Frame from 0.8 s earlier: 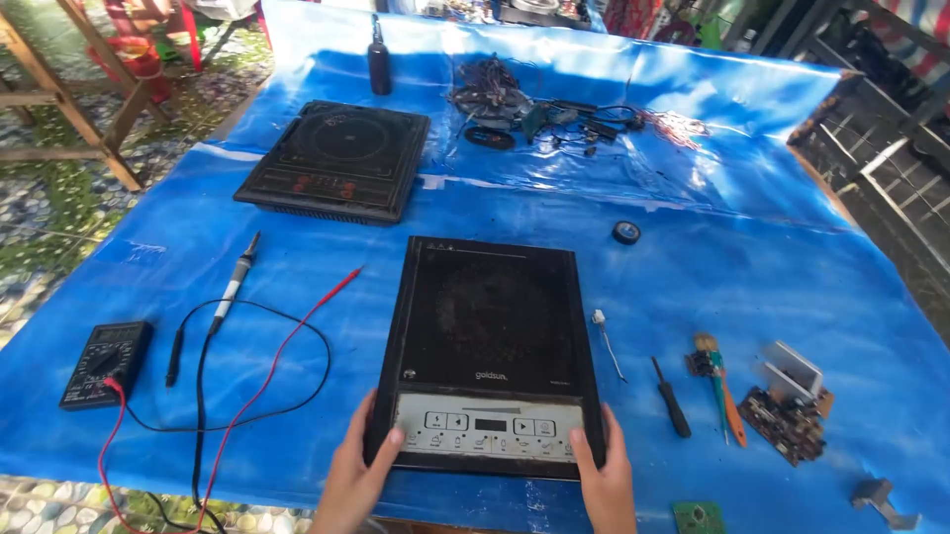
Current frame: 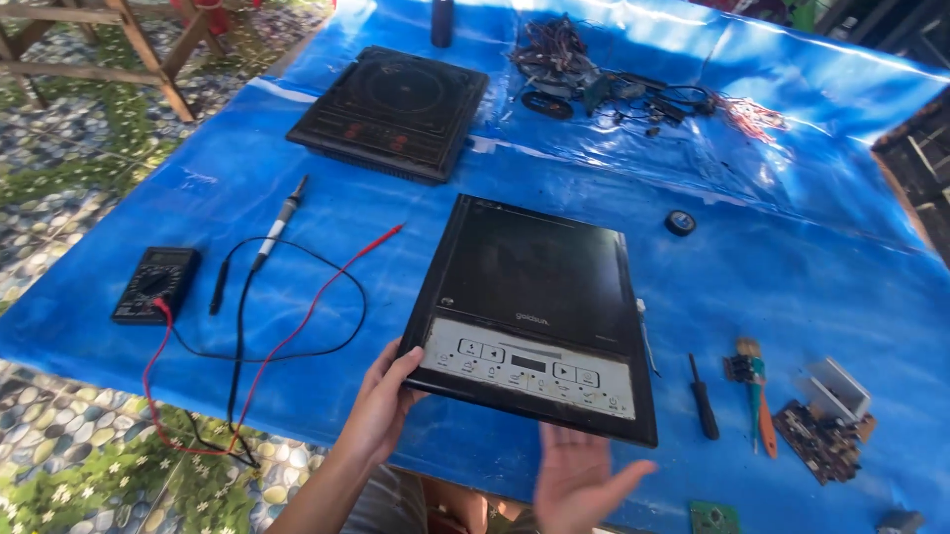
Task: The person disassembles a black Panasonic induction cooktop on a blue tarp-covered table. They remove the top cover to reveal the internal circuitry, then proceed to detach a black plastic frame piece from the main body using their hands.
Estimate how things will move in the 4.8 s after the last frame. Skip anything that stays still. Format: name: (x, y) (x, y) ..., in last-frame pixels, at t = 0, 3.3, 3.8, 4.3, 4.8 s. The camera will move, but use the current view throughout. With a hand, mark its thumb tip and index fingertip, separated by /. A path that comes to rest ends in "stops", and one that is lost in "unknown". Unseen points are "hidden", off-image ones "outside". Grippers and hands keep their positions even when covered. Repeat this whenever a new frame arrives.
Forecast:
black cooktop with silver control panel: (534, 314) (385, 101) stops
black Panasonic cooktop body: (392, 116) hidden (409, 274) (454, 275) (442, 292)
black Panasonic cooktop top cover: (393, 107) hidden (413, 264) (460, 269) (447, 283)
long black plastic frame strip: hidden hidden (282, 254) (353, 281) (334, 305)
white wire with connector: (646, 332) (646, 332) (646, 332) (646, 332) (658, 302)
right hand: (650, 471)/(605, 408) (370, 180)/(353, 193) (475, 504)/(460, 483) (684, 343)/(752, 271) (617, 319)/(649, 306)

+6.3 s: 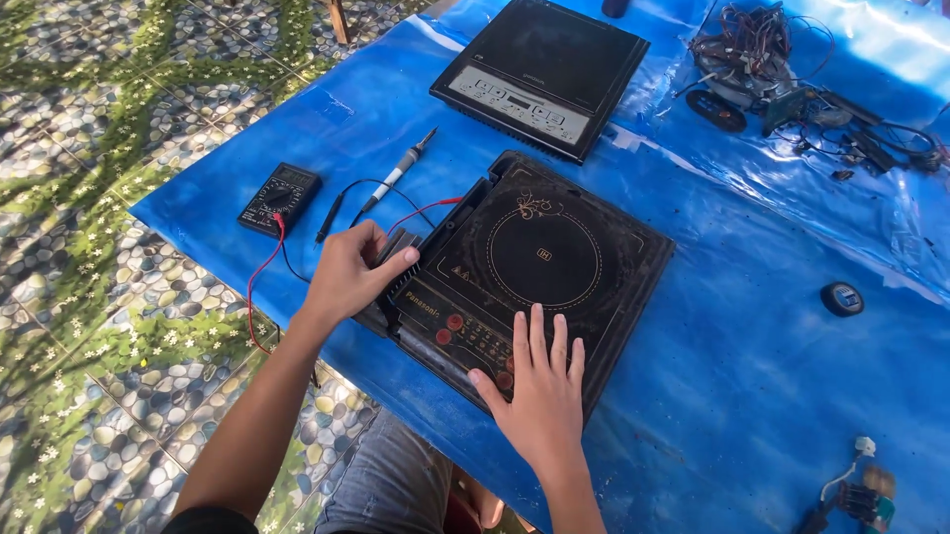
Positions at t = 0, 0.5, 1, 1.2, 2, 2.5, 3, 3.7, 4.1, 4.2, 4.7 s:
black Panasonic cooktop top cover: (527, 286) (530, 287) (530, 287) (530, 287) (526, 292) (534, 288) (726, 283) (728, 416) (716, 408) (718, 414) (704, 401)
long black plastic frame strip: (386, 274) (476, 353) (650, 375) (772, 204) (804, 128) stops
short black plastic rim fragment: hidden hidden hidden hidden hidden hidden hidden (780, 309) (771, 315) (776, 324) (760, 308)
left hand: (413, 253)/(375, 264) (487, 307)/(489, 316) (383, 297)/(379, 274) (370, 301)/(367, 276) (432, 290)/(413, 272) (420, 278)/(428, 267) (772, 409)/(777, 380) outside (616, 524)/(630, 506) (622, 533)/(643, 510) (583, 504)/(611, 490)
right hand: (471, 373)/(518, 312) (496, 404)/(497, 382) (689, 408)/(673, 394) (737, 273)/(787, 263) (555, 386)/(618, 361) (576, 399)/(620, 370) (629, 495)/(660, 406) (693, 530)/(717, 531) (682, 521)/(672, 498) outside outside/(676, 533)

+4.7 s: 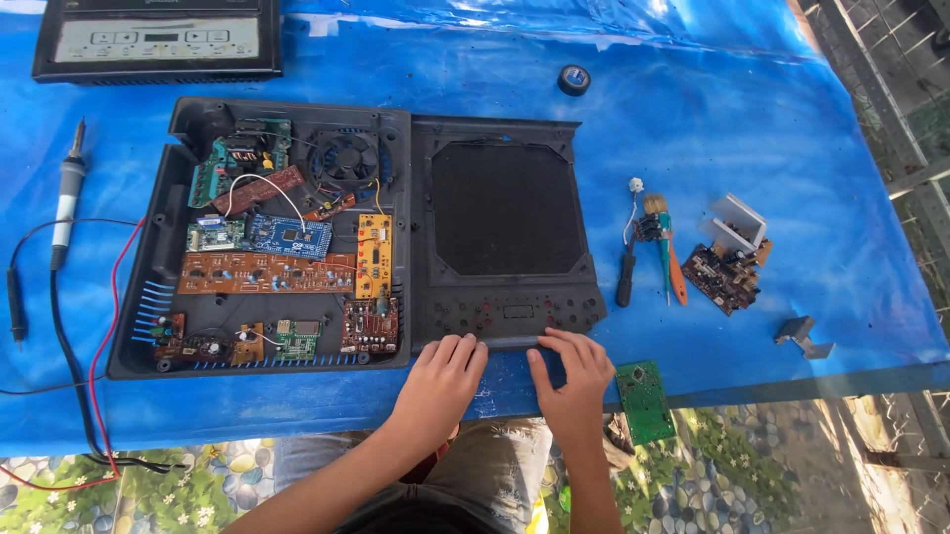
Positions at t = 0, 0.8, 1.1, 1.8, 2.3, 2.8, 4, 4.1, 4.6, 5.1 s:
left hand: (470, 374)/(481, 348) (477, 351)/(490, 314) (466, 346)/(494, 315) (467, 358)/(500, 323) (414, 383)/(407, 341) (396, 357)/(391, 348) (387, 351)/(385, 343) (387, 347)/(384, 342) (394, 363)/(384, 354) (393, 362)/(387, 351)
right hand: (530, 356)/(537, 342) (517, 359)/(517, 319) (523, 360)/(522, 323) (525, 359)/(525, 320) (493, 375)/(494, 346) (487, 361)/(487, 347) (507, 184)/(548, 163) (507, 185)/(548, 162) (497, 193)/(542, 160) (504, 191)/(551, 163)

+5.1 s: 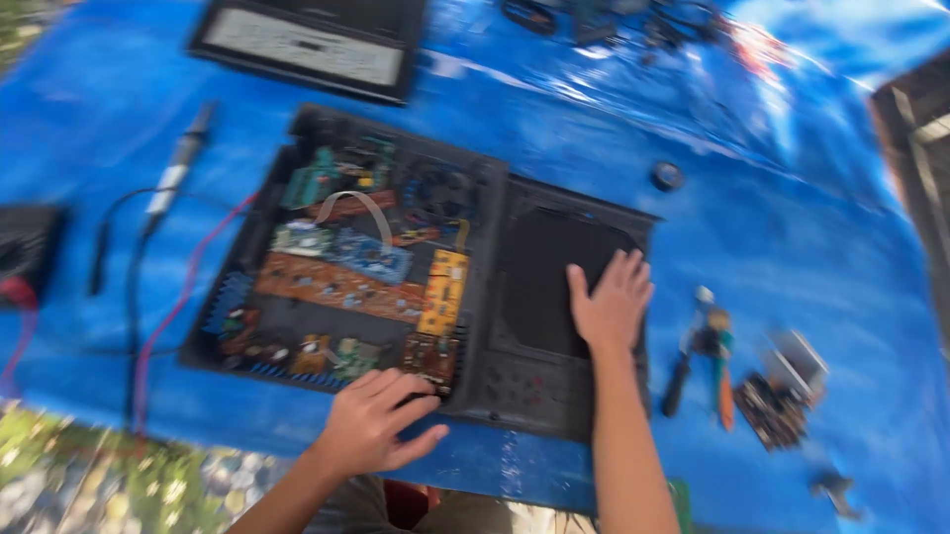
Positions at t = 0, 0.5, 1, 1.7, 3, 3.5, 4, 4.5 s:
left hand: (445, 425)/(438, 408) (443, 412)/(439, 404) (445, 407)/(439, 405) (448, 403)/(444, 402) (567, 209)/(558, 184) stops
right hand: (578, 268)/(629, 252) (583, 269)/(631, 258) (676, 319)/(667, 321) (642, 363)/(647, 375) (571, 242)/(615, 220) stops

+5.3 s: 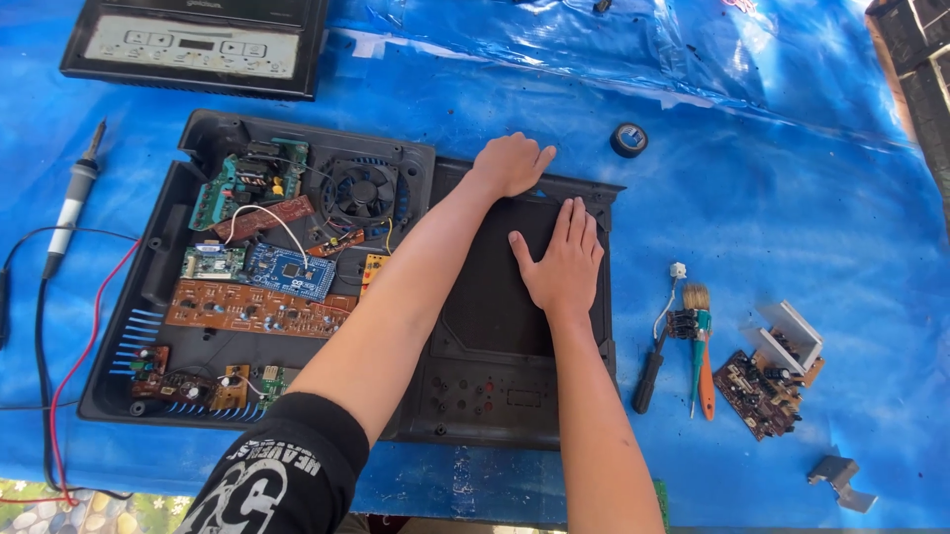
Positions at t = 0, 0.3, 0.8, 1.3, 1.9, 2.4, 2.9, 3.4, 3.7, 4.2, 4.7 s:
left hand: (553, 148)/(523, 179) (555, 147)/(522, 179) (547, 146)/(522, 179) (545, 149)/(519, 179) (546, 144)/(519, 175) (546, 140)/(519, 173) (547, 138)/(520, 171) (546, 136)/(518, 169) (555, 154)/(516, 177) (556, 178)/(514, 182) (562, 175)/(517, 174)
right hand: (510, 234)/(567, 204) (511, 234)/(566, 204) (510, 234)/(565, 205) (513, 217)/(556, 182) (512, 216)/(544, 186) (505, 216)/(546, 185) (502, 219)/(546, 185) (503, 219)/(547, 185) (502, 218)/(551, 185) stops

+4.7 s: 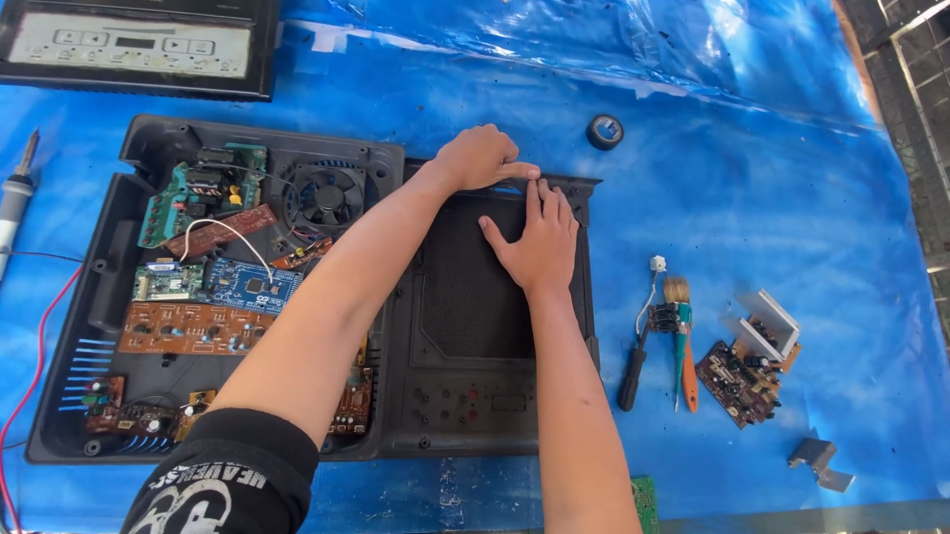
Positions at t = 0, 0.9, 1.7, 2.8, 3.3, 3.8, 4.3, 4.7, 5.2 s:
short black plastic rim fragment: (499, 175) (498, 170) (481, 31) (477, 357) (494, 170) (485, 176) stops
left hand: (537, 172)/(491, 172) (540, 166)/(493, 167) outside/(527, 15) (478, 333)/(480, 333) (492, 153)/(496, 154) (475, 158)/(488, 166) (487, 163)/(491, 168) (483, 161)/(491, 167) (489, 167)/(489, 161)
right hand: (480, 222)/(530, 182) (479, 221)/(528, 184) (484, 222)/(531, 182) (505, 348)/(502, 333) (488, 329)/(505, 298) (485, 325)/(502, 295) (481, 326)/(500, 296) stops

